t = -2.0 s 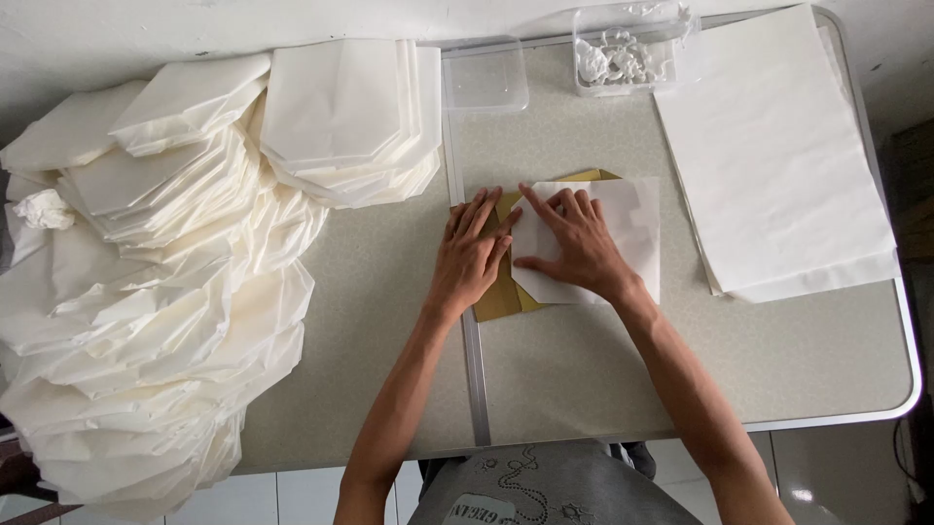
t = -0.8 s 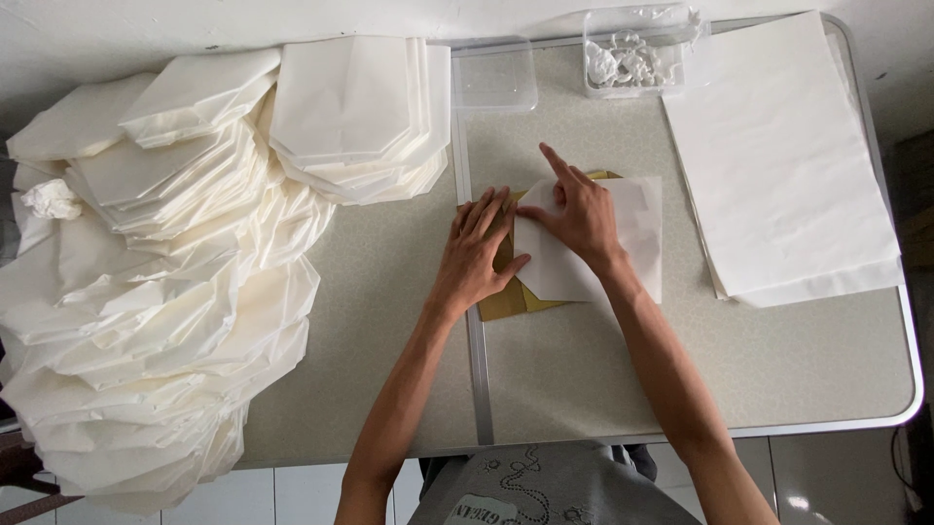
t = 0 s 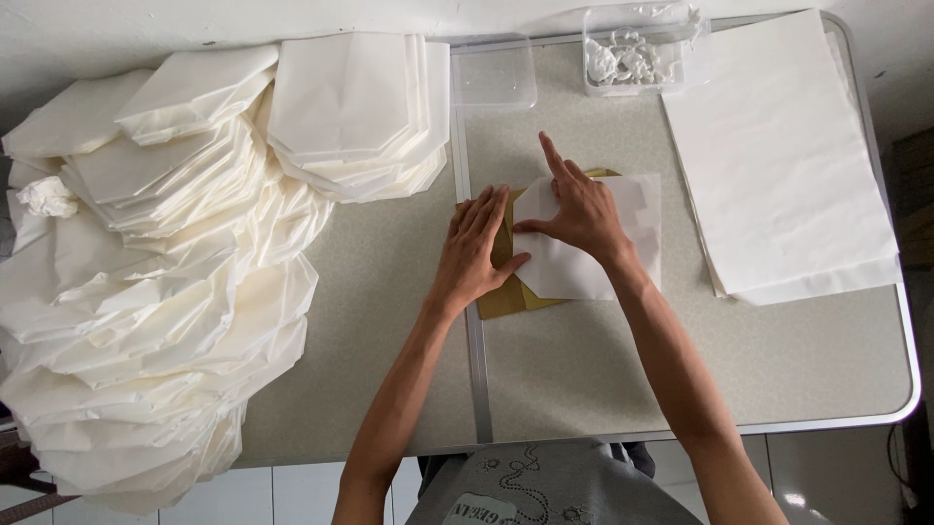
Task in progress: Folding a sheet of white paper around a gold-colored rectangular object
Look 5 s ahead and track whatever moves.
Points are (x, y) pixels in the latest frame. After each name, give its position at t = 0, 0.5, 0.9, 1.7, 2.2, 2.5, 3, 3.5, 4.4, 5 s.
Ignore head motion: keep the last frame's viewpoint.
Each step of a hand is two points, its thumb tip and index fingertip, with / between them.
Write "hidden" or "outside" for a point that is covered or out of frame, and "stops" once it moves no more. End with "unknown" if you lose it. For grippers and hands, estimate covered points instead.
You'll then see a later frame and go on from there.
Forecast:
left hand: (530, 258)/(506, 190) (530, 258)/(508, 191) (539, 270)/(512, 193) (539, 275)/(514, 193) (539, 273)/(520, 194) (539, 274)/(520, 195) (539, 272)/(520, 196) (538, 272)/(524, 210) (541, 283)/(537, 219) (543, 286)/(536, 219)
right hand: (513, 231)/(543, 134) (534, 194)/(547, 137) (536, 245)/(535, 180) (540, 251)/(536, 192) (522, 242)/(532, 176) (528, 213)/(539, 157) (530, 216)/(535, 164) (538, 252)/(527, 186) (515, 255)/(523, 181) (525, 261)/(520, 183)

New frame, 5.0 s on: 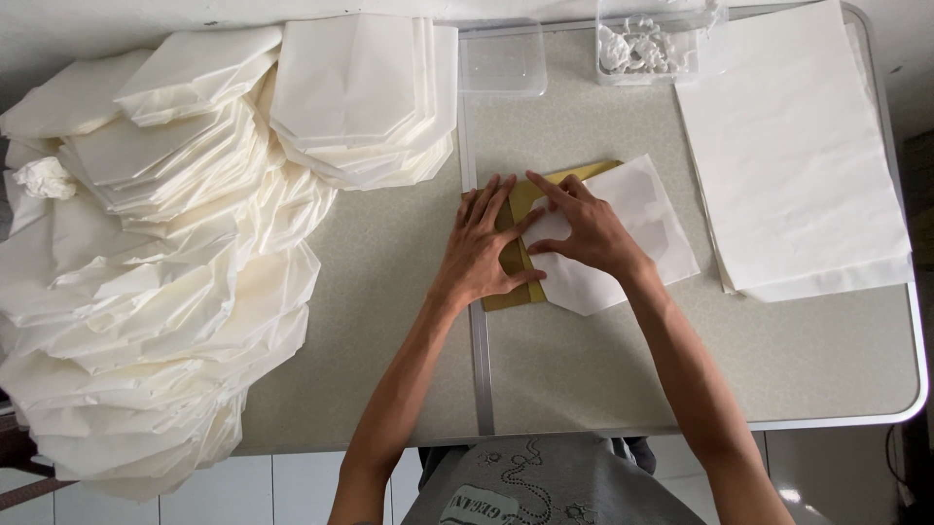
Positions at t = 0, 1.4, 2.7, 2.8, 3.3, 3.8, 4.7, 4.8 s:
folded white paper bag: (610, 235) (607, 221) (601, 196) (594, 194) (535, 211) (540, 214) (528, 250) (527, 249)
gold cardboard template: (539, 236) (530, 248) (553, 263) (553, 263) (553, 263) (605, 228) stops
left hand: (550, 280)/(544, 211) (525, 228)/(532, 216) (528, 245)/(546, 231) (531, 250)/(550, 233) (564, 281)/(571, 232) (574, 313)/(578, 233) (563, 296)/(566, 230) (563, 297)/(566, 228)
right hand: (531, 254)/(528, 174) (547, 243)/(539, 186) (558, 250)/(539, 203) (562, 249)/(561, 195) (561, 251)/(590, 181) (611, 220)/(624, 177) (567, 286)/(600, 186) (564, 286)/(600, 182)

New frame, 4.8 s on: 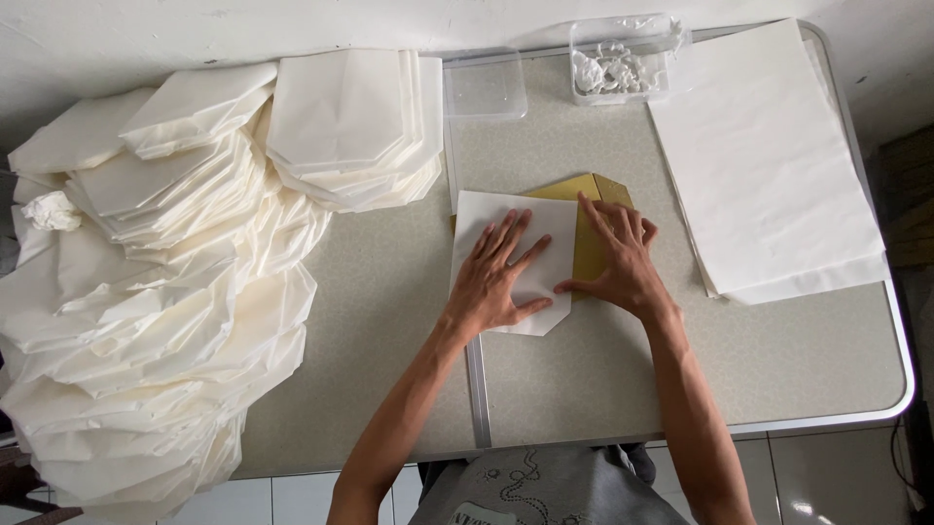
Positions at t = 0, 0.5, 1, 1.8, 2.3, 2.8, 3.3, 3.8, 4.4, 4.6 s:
folded white paper bag: (515, 261) (515, 261) (518, 259) (582, 270) (580, 268) (534, 223) (545, 206) (532, 213) (535, 233) (548, 201)
gold cardboard template: (584, 241) (587, 240) (587, 240) (542, 240) (525, 247) (568, 203) stops
left hand: (552, 306)/(551, 239) (552, 307)/(553, 240) (542, 268)/(542, 232) (538, 284)/(507, 205) (540, 284)/(509, 207) (481, 235)/(477, 192) (534, 312)/(536, 225) (513, 262)/(529, 255) (496, 232)/(499, 214) (474, 224)/(446, 188)
right hand: (553, 296)/(581, 194) (560, 211)/(599, 146) (541, 257)/(537, 214) (514, 269)/(532, 195) (527, 192)/(568, 121) (514, 343)/(495, 245) (535, 286)/(537, 235) (534, 288)/(541, 252) (556, 287)/(543, 275) (595, 224)/(609, 201)

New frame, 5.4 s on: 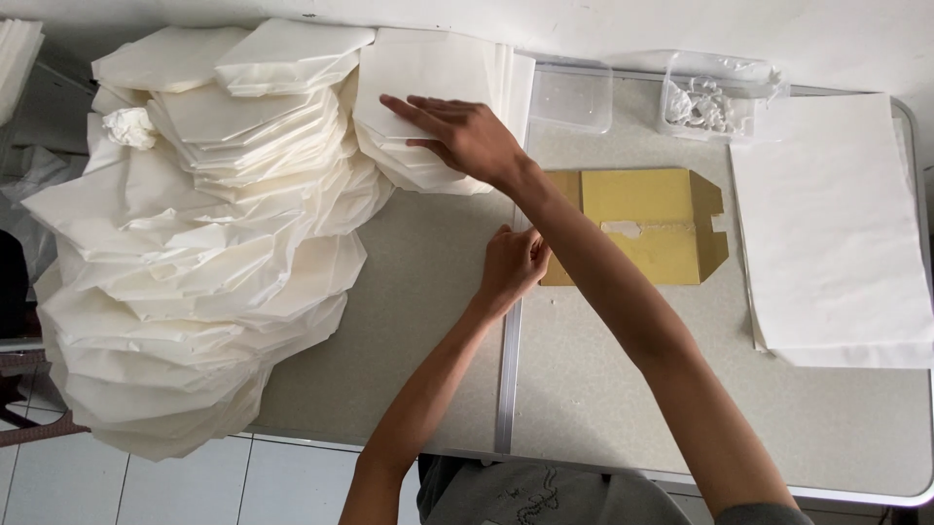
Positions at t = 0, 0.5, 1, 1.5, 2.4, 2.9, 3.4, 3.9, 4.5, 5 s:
gold cardboard template: (630, 227) (630, 227) (626, 240) (632, 240) (644, 245) stops
clear plastic lid: (571, 96) (571, 96) (571, 96) (571, 96) (586, 97) (620, 75) (630, 102) (648, 123) (678, 130) (694, 111)
left hand: (549, 236)/(537, 259) (547, 240)/(539, 257) (597, 327)/(607, 254) (595, 311)/(611, 265) (588, 151)/(607, 106) (613, 95)/(625, 80) (581, 124)/(513, 86) (606, 146)/(576, 107) (605, 165)/(566, 123) (607, 158)/(575, 118)
right hand: (409, 139)/(388, 98) (409, 146)/(395, 78) (653, 208)/(657, 181) (738, 240)/(787, 207) (751, 240)/(770, 224) stops

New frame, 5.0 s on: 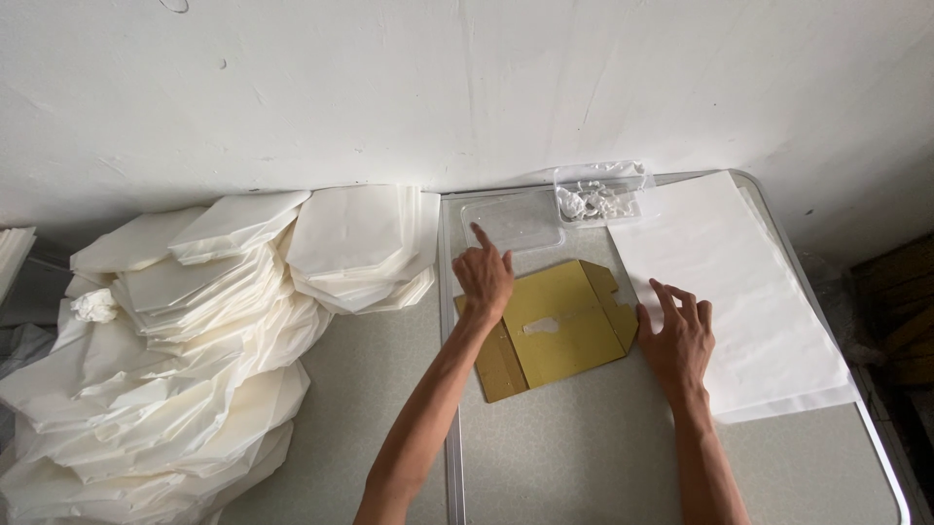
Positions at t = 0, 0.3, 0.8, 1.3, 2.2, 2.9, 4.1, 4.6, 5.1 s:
gold cardboard template: (550, 327) (550, 327) (550, 327) (550, 327) (550, 327) (542, 330) (546, 399) (535, 339) (516, 338)
clear plastic tub with white scraps: (601, 195) (601, 195) (604, 198) (542, 213) (515, 213) stops
white paper sheet: (725, 289) (725, 289) (725, 289) (725, 289) (725, 289) (749, 286) (499, 350) (516, 378) (516, 374)
left hand: (510, 257)/(476, 230) (561, 246)/(558, 214) (577, 228)/(569, 226) (508, 241)/(498, 237) (496, 254)/(482, 226) (567, 388)/(571, 348) (503, 417)/(514, 404) (464, 362)/(477, 329) (472, 353)/(463, 323)
right hand: (640, 307)/(652, 284) (642, 310)/(655, 283) (641, 309)/(653, 284) (641, 308)/(653, 284) (642, 310)/(661, 280) (704, 299)/(747, 264) (575, 357)/(575, 293) (587, 341)/(610, 291) (558, 350)/(581, 299)

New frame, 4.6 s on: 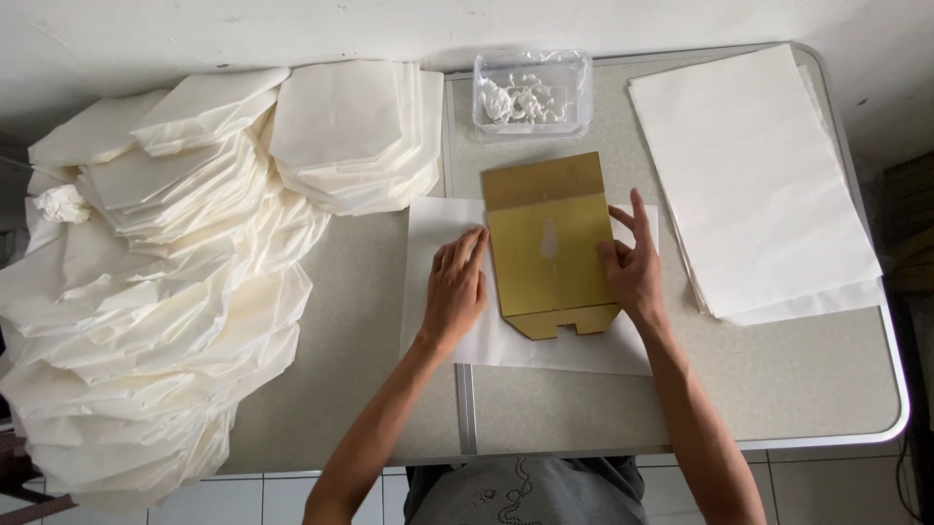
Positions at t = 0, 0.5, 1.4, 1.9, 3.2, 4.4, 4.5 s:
gold cardboard template: (550, 245) (529, 243) (529, 243) (530, 248) (529, 249) (522, 250) (521, 251)
white paper sheet: (528, 284) (529, 280) (532, 288) (533, 289) (533, 290) (507, 296) (506, 296)
left hand: (474, 269)/(487, 233) (483, 259)/(473, 227) (486, 262)/(471, 224) (490, 267)/(471, 235) (489, 270)/(468, 238) (477, 287)/(470, 237) (477, 288)/(470, 238)
right hand: (608, 247)/(640, 191) (575, 256)/(606, 200) (578, 255)/(593, 208) (575, 259)/(589, 210) (571, 265)/(608, 202) (538, 263)/(559, 208) (532, 271)/(548, 215)

